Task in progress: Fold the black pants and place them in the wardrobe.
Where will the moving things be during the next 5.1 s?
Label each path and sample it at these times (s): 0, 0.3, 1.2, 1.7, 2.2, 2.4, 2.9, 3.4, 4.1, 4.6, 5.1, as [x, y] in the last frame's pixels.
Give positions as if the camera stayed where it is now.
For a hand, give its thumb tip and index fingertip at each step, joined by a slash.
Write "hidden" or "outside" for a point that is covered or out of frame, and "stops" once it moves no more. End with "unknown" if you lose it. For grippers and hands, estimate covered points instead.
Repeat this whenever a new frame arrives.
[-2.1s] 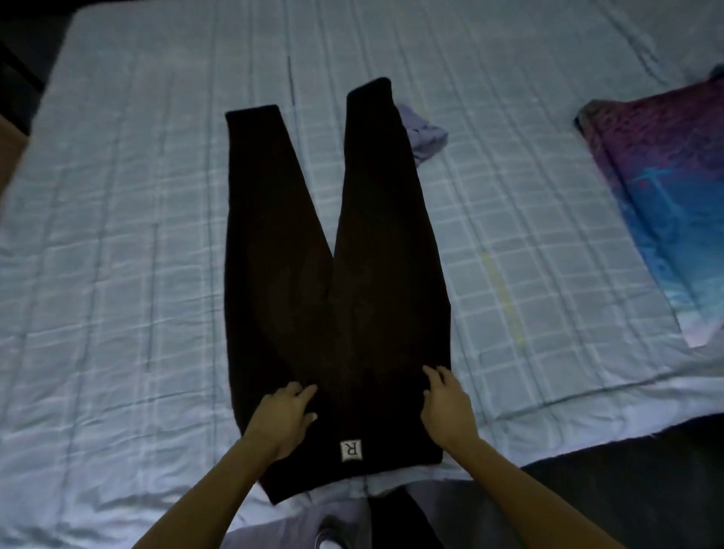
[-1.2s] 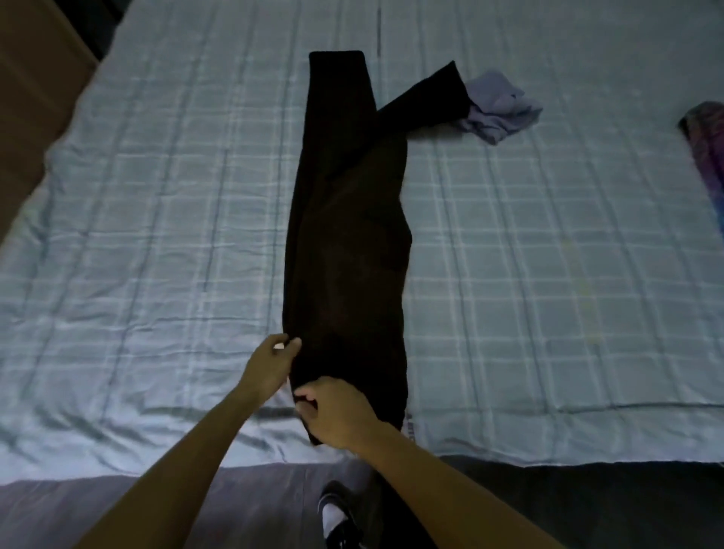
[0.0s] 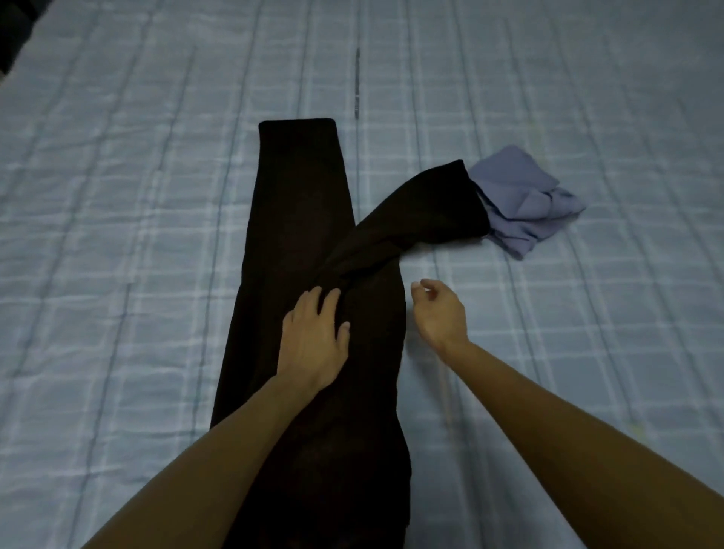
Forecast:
black pants: [322, 362] [341, 329] [302, 300] [307, 318] [302, 384] [299, 418] [299, 460] outside [289, 533] outside [295, 472]
left hand: [348, 316]/[333, 284] [336, 302]/[324, 271] [271, 231]/[264, 224] [292, 288]/[285, 267] [268, 403]/[257, 367] [280, 436]/[267, 393] outside/[275, 535] outside outside outside outside
right hand: [417, 280]/[424, 277] [399, 210]/[412, 231] [296, 228]/[305, 196] [294, 236]/[297, 209] [315, 353]/[322, 313] [296, 394]/[305, 350] [310, 530]/[312, 469] outside outside outside outside

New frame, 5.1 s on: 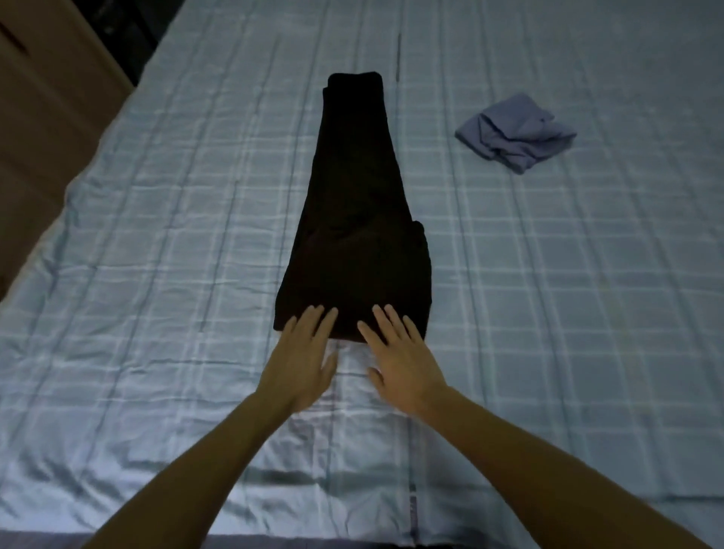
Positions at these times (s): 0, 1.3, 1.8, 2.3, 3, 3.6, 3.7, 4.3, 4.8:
black pants: [356, 232] [360, 263] [373, 223] [377, 264] [346, 266] [350, 264] [350, 261] [345, 269] [350, 254]
left hand: [337, 351]/[331, 310] [308, 237]/[319, 204] [339, 303]/[345, 242] [339, 349]/[345, 311] [350, 326]/[314, 286] [343, 285]/[326, 267] [332, 251]/[323, 243] [326, 212]/[313, 197] [363, 350]/[349, 278]
right hand: [368, 365]/[362, 320] [412, 280]/[410, 232] [384, 296]/[372, 246] [403, 352]/[379, 304] [378, 330]/[359, 283] [335, 262]/[335, 234] [337, 236]/[342, 224] [338, 232]/[338, 207] [377, 350]/[357, 277]

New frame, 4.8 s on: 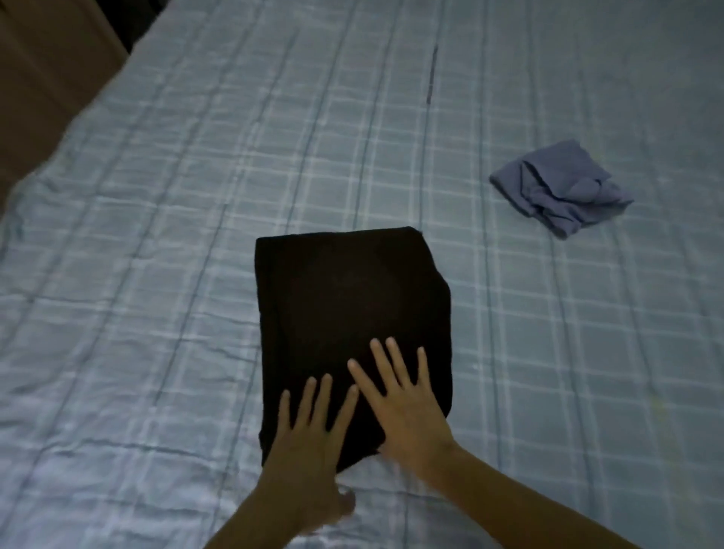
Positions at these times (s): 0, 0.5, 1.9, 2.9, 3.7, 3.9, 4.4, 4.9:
black pants: [353, 334] [352, 334] [241, 451] hidden hidden hidden hidden hidden
left hand: [357, 476]/[349, 378] [358, 463]/[334, 369] [220, 469]/[230, 380] unknown
right hand: [374, 466]/[359, 364] [367, 470]/[354, 378] [341, 448]/[299, 360] unknown

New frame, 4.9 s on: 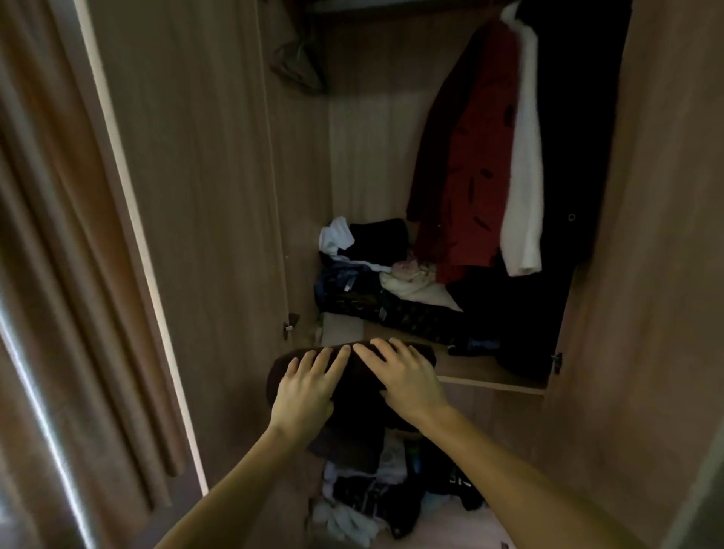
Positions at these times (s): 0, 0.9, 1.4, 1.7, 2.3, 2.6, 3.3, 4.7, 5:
black pants: [354, 396] [342, 273] [345, 309] [344, 309] [343, 310] [340, 305] [354, 307] [354, 307] hidden
left hand: [317, 410]/[341, 357] [320, 269]/[334, 239] [332, 345]/[328, 323] [340, 343]/[340, 319] [328, 332]/[338, 308] [334, 332]/[332, 309] [336, 316]/[331, 307] outside unknown
right hand: [385, 395]/[361, 348] [363, 267]/[348, 237] [359, 343]/[359, 319] [355, 338]/[355, 319] [355, 309]/[356, 286] [349, 303]/[352, 285] [360, 308]/[365, 304] outside unknown

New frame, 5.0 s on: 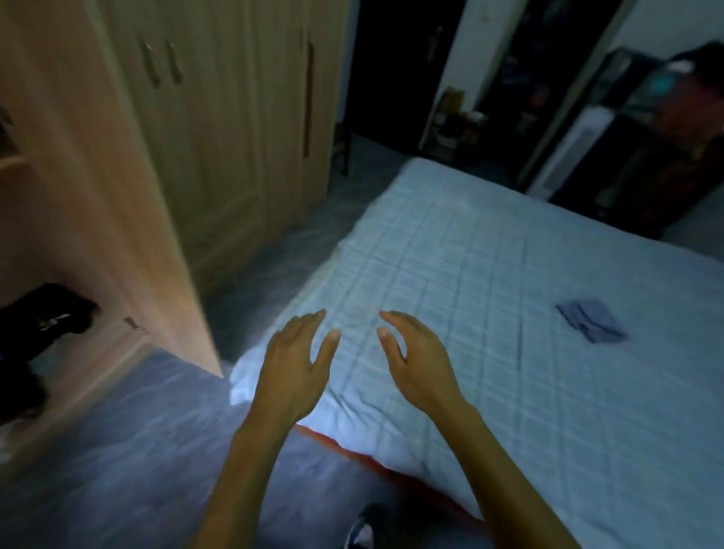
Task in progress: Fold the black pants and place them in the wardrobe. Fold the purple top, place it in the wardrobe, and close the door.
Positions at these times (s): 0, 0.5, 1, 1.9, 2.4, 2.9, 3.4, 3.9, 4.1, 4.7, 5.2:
purple polo shirt: [592, 320] [592, 320] [592, 320] [592, 320] [591, 317] [643, 264] outside outside outside [712, 223] [667, 208]
left hand: [339, 329]/[327, 312] [612, 418]/[572, 378] outside/[700, 379] [652, 304]/[636, 299] [602, 307]/[583, 313] [661, 256]/[653, 256] outside outside outside [704, 118]/[704, 119] outside
right hand: [380, 328]/[378, 316] [609, 407]/[600, 388] outside [635, 314]/[631, 312] [603, 324]/[601, 324] [685, 238]/[674, 231] outside outside outside outside outside

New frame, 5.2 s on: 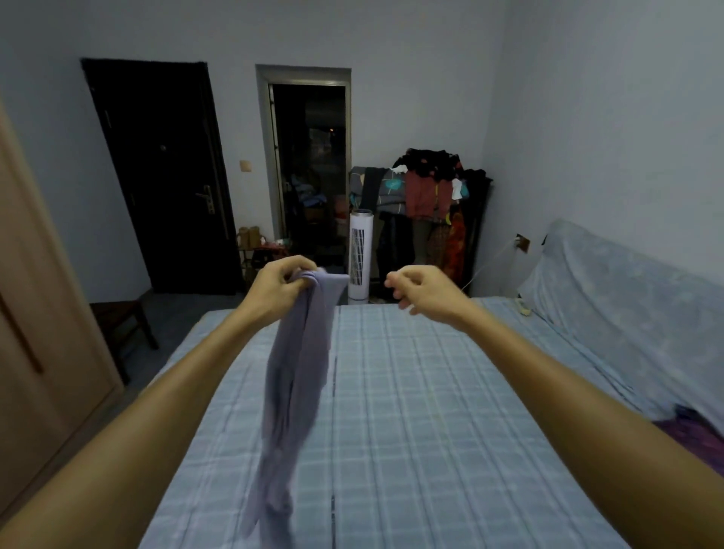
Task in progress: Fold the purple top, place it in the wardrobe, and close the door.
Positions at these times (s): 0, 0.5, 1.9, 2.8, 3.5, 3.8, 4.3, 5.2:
purple polo shirt: [296, 385] [323, 380] [378, 357] [362, 458] outside outside outside outside
left hand: [308, 278]/[320, 279] [310, 255]/[313, 253] [332, 336]/[341, 335] [270, 362]/[267, 365] outside/[203, 498] [273, 453]/[275, 449] [322, 484]/[323, 481] [275, 526]/[270, 536]
right hand: [388, 274]/[386, 287] [328, 287]/[333, 238] [403, 257]/[404, 249] [429, 345]/[435, 364] [466, 436]/[440, 465] [429, 450]/[433, 472] [395, 483]/[398, 480] [377, 514]/[386, 484]

